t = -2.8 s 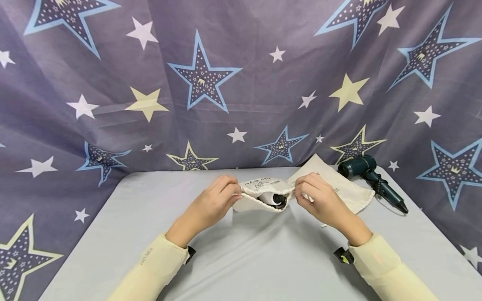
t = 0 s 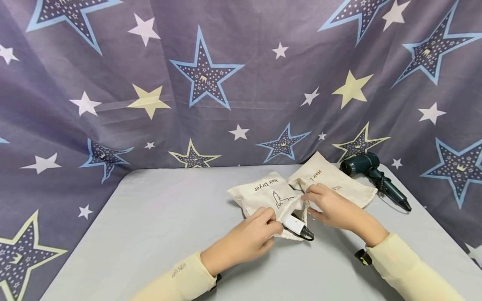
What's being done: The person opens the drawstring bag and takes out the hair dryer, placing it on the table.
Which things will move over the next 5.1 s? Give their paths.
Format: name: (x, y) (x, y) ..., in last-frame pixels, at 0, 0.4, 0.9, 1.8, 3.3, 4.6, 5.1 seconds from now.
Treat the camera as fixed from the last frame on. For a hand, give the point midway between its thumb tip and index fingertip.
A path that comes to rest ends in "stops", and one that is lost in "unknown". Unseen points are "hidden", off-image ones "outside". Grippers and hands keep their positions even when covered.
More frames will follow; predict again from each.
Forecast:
cream drawstring bag with hair dryer print: (267, 200) (269, 202) (269, 203) (268, 202) (267, 207) (250, 212) (250, 211)
white hair dryer with wrapped black cord: (293, 223) (294, 229) (295, 229) (287, 231) (287, 227) (281, 221) (281, 220)
left hand: (266, 232) (267, 239) (269, 239) (270, 235) (228, 195) (216, 199) (214, 198)
right hand: (298, 204) (302, 216) (296, 227) (283, 232) (285, 228) (282, 227) (281, 225)

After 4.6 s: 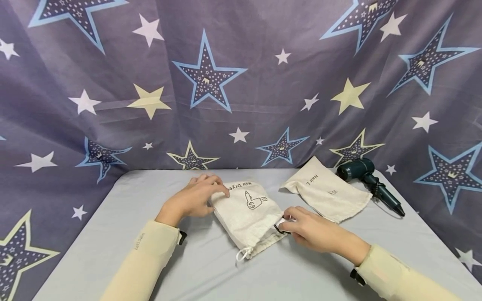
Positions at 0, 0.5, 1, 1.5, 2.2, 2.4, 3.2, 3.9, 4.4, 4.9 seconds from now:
cream drawstring bag with hair dryer print: (249, 215) (249, 214) (239, 204) (235, 207) (237, 207) (237, 207) (236, 206) (230, 198) (236, 202) (235, 202)
white hair dryer with wrapped black cord: (279, 224) (280, 222) (275, 222) (261, 227) (260, 228) (260, 228) (259, 227) (251, 226) stops
left hand: (215, 201) (213, 200) (199, 187) (199, 198) (204, 201) (204, 201) (210, 199) (198, 192) (212, 211) (224, 210)

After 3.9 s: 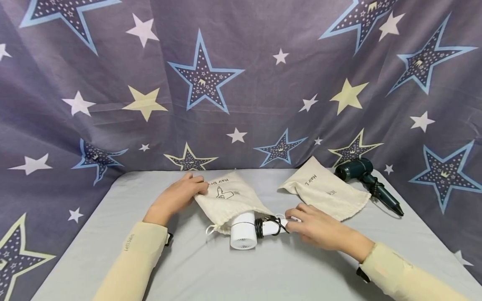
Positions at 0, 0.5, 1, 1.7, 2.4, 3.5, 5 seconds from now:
white hair dryer with wrapped black cord: (250, 229) (251, 231) (250, 232) (253, 236) (256, 236) (256, 236) (269, 241)
left hand: (195, 195) (210, 214) (222, 213) (199, 195) (211, 204) (197, 214) (197, 215)

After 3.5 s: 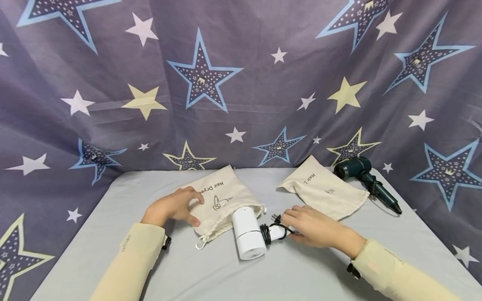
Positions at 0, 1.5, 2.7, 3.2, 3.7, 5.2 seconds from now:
white hair dryer with wrapped black cord: (255, 233) (267, 239) (278, 240) (273, 205) (261, 184) (256, 182)
right hand: (282, 230) (292, 232) (310, 236) (301, 210) (282, 195) (266, 194)

